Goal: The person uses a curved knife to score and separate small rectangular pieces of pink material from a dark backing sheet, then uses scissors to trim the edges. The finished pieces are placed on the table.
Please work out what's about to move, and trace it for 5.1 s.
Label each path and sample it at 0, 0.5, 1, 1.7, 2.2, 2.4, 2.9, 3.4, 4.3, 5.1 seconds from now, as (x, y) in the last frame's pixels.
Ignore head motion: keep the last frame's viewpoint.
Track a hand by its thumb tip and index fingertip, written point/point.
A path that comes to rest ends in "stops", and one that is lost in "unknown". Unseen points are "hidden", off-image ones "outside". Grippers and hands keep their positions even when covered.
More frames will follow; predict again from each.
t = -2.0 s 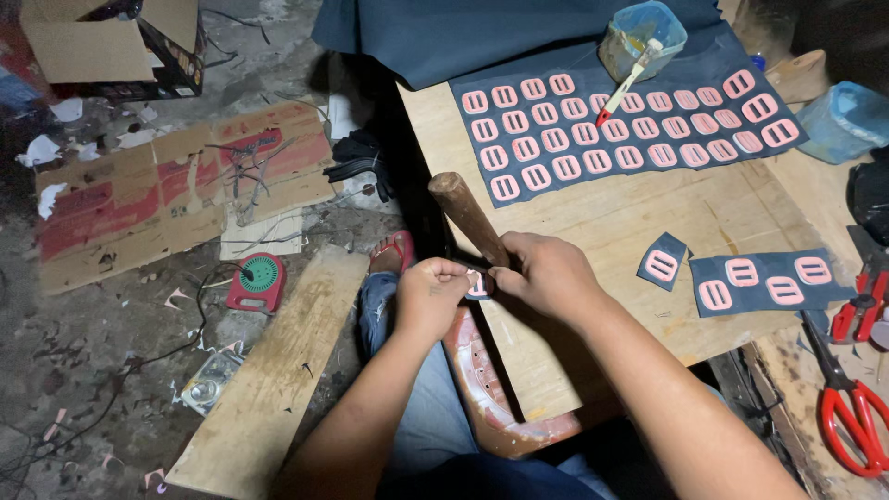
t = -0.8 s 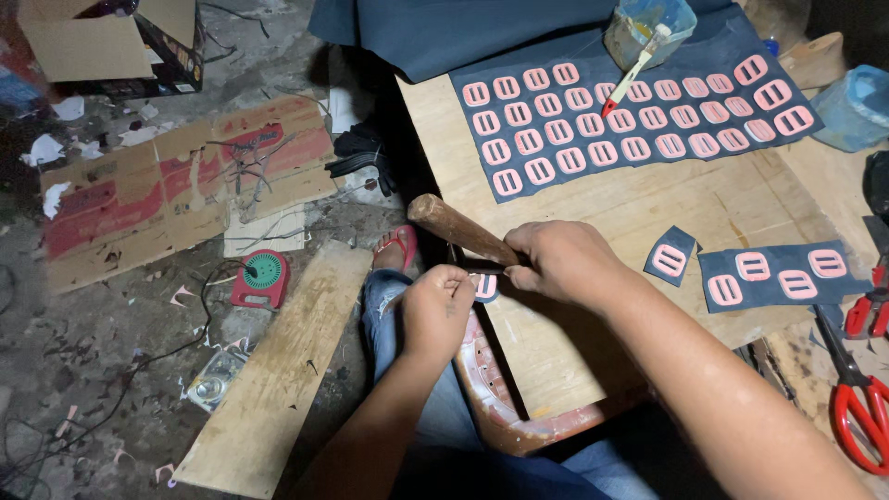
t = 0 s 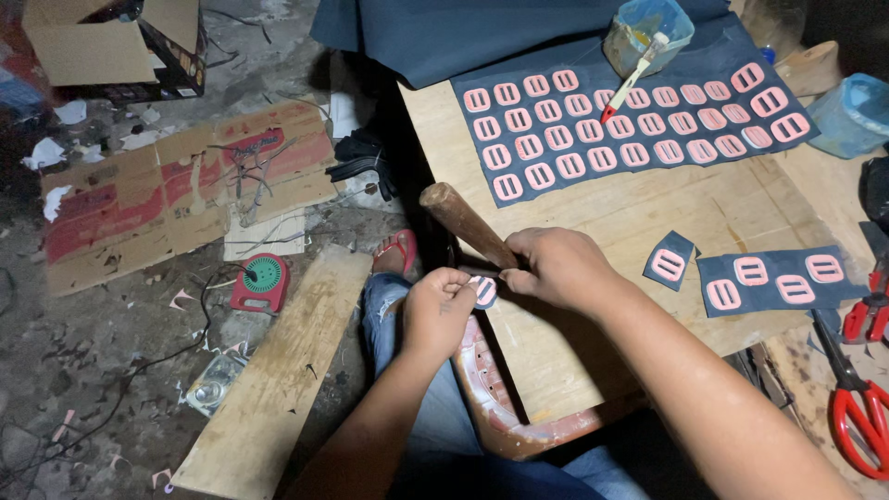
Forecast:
hammer with wooden handle and curved metal head: (476, 233) (482, 234) (493, 235) (499, 237) (489, 233) (493, 241) (486, 229) (476, 234) (488, 240) (480, 231)

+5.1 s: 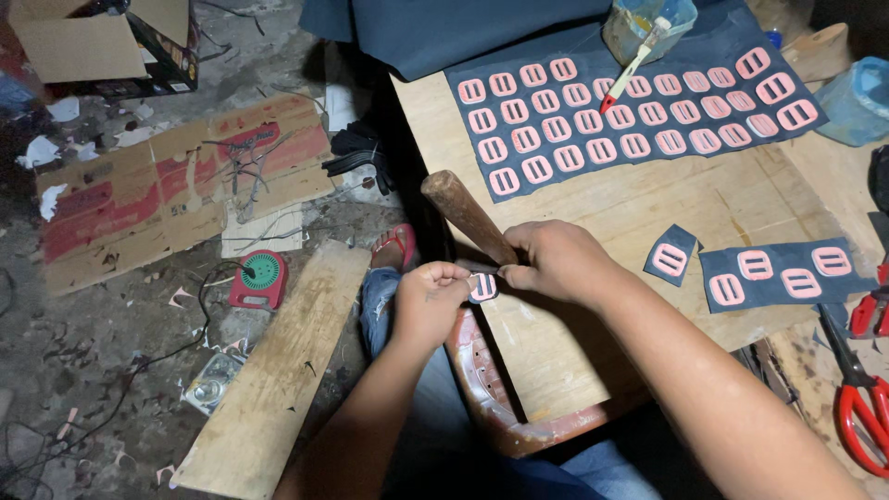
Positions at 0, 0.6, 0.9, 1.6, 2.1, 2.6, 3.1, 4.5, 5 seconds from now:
hammer with wooden handle and curved metal head: (476, 226) (471, 226) (479, 230) (469, 228) (486, 238) (472, 238) (483, 239) (499, 244) (488, 239)
right hand: (508, 280)/(514, 259) (505, 281)/(511, 261) (511, 284)/(516, 262) (506, 280)/(515, 262) (517, 291)/(520, 265) (511, 289)/(517, 269) (513, 289)/(514, 266) (520, 294)/(524, 273) (512, 290)/(519, 268)

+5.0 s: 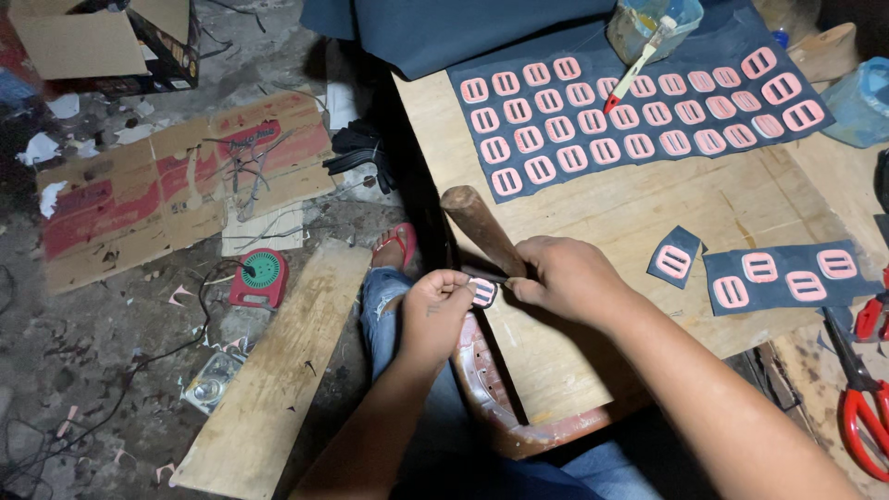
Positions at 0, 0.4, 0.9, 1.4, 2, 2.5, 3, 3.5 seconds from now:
hammer with wooden handle and curved metal head: (490, 239) (494, 242) (495, 245) (500, 246) (490, 244) (655, 307) (597, 354) (604, 346)
pink buckle with folded dark fabric edge: (481, 292) (481, 292) (485, 295) (485, 295) (490, 295) (485, 297) (450, 291) hidden
left hand: (473, 288)/(473, 281) (472, 287)/(466, 287) (472, 289)/(472, 287) (475, 287)/(473, 284) (477, 293)/(475, 290) (475, 301)/(469, 284) (437, 290)/(444, 277) (416, 286)/(416, 271)
right hand: (513, 290)/(521, 269) (521, 293)/(522, 269) (527, 294)/(529, 274) (525, 295)/(529, 277) (524, 294)/(518, 273) (605, 308)/(611, 276) (593, 356)/(600, 326) (583, 356)/(599, 311)

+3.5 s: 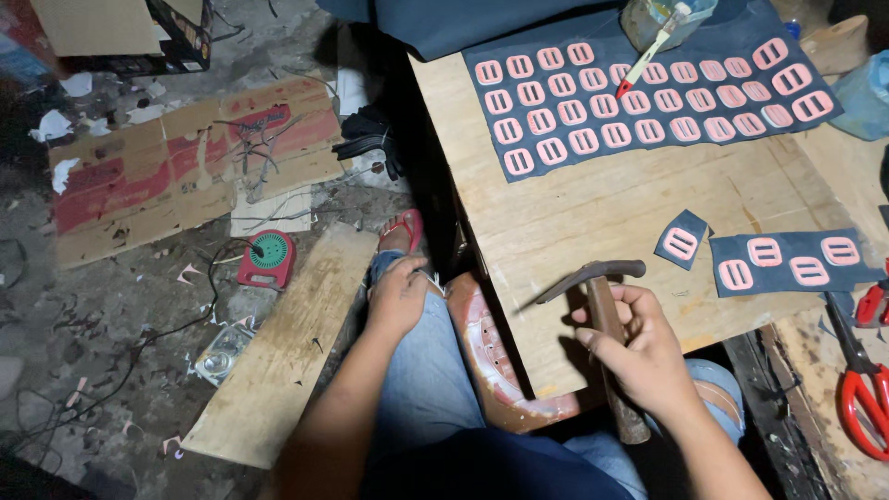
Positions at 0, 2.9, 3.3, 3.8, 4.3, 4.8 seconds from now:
hammer with wooden handle and curved metal head: (608, 328) (640, 344) (642, 315) (581, 292) (534, 270) (599, 315)
pink buckle with folded dark fabric edge: hidden hidden (460, 238) (492, 262) (493, 266) (510, 287)
left hand: (424, 266)/(425, 252) (391, 185)/(386, 185) (454, 240)/(452, 229) (485, 261)/(478, 256) (493, 259)/(481, 258) (504, 296)/(509, 277)
right hand: (587, 337)/(604, 294) (628, 359)/(641, 340) (625, 322)/(635, 298) (568, 288)/(567, 267) (523, 267)/(531, 258) (590, 307)/(580, 281)

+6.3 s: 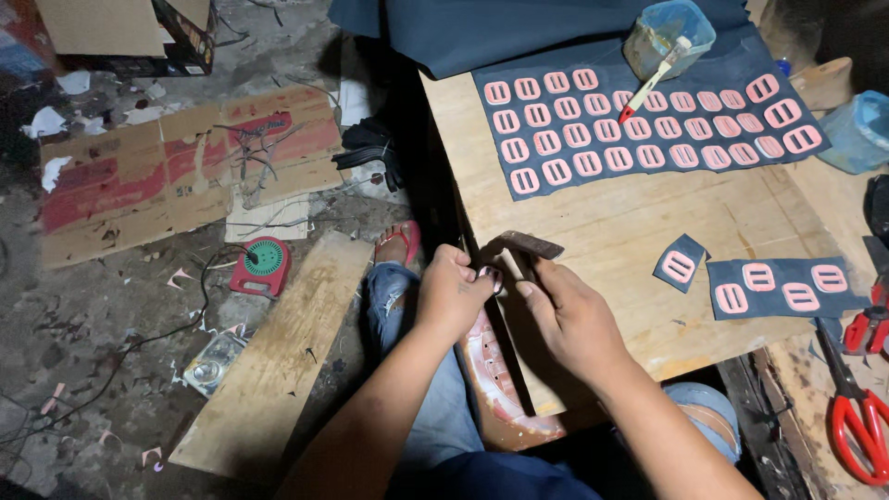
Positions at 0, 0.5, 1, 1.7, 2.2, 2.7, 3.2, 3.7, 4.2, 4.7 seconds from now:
hammer with wooden handle and curved metal head: (538, 282) (547, 286) (533, 282) (540, 285) (552, 279) (541, 281) (528, 291) (596, 305) (639, 335) (587, 323)
pink buckle with folded dark fabric edge: (490, 278) (499, 276) (494, 276) (497, 277) (493, 280) (501, 280) (499, 281) (496, 282) (514, 294) (516, 309)
left hand: (491, 280)/(466, 265) (488, 272)/(492, 263) (499, 275)/(470, 264) (494, 281)/(483, 268) (502, 282)/(469, 264) (501, 287)/(487, 268) (506, 286)/(466, 258) (494, 292)/(477, 265) (512, 322)/(513, 304) (516, 328)/(502, 296)
right hand: (522, 292)/(530, 262) (538, 300)/(546, 268) (529, 290)/(533, 262) (539, 296)/(544, 262) (539, 292)/(545, 258) (534, 292)/(539, 259) (523, 297)/(516, 260) (587, 303)/(581, 268) (620, 345)/(630, 307) (571, 335)/(586, 301)

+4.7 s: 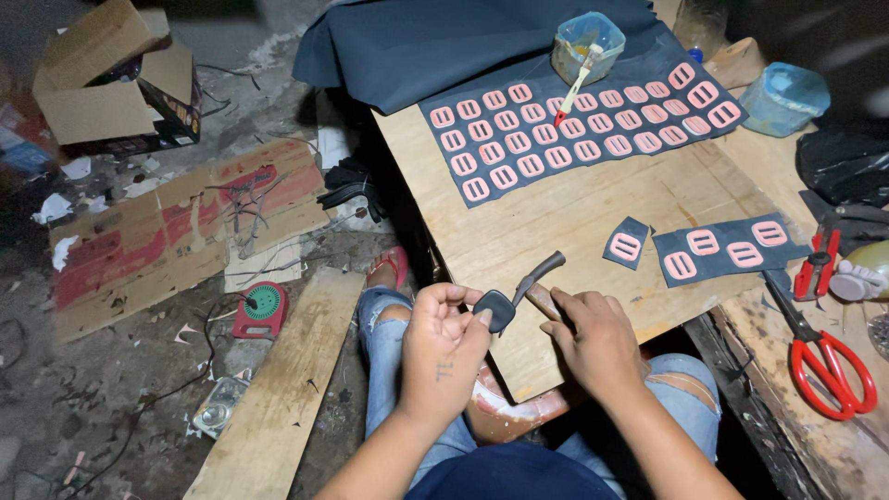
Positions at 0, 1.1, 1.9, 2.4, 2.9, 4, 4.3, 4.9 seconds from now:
hammer with wooden handle and curved metal head: (557, 311) (571, 325) stops
pink buckle with folded dark fabric edge: (493, 310) (648, 185) stops
pink buckle on small dark fabric patch: (625, 244) (623, 246) (608, 295) (599, 304) (569, 324) (548, 307) (556, 311) (559, 322)
large red-handled scissors: (804, 335) (804, 335) (804, 335) (804, 335) (804, 335) (622, 376) (590, 392) (595, 389)
left hand: (484, 322)/(468, 295) outside/(699, 467) (534, 343)/(539, 320) (559, 340)/(543, 301) (558, 333)/(557, 320) (534, 311)/(534, 296) (546, 314)/(544, 301) (551, 326)/(554, 313)
right hand: (546, 325)/(554, 291) (604, 263)/(626, 245) (609, 285)/(629, 281) (612, 301)/(622, 280) (747, 336)/(754, 310) (603, 406)/(592, 384) (580, 406)/(561, 386) (590, 404)/(567, 390)

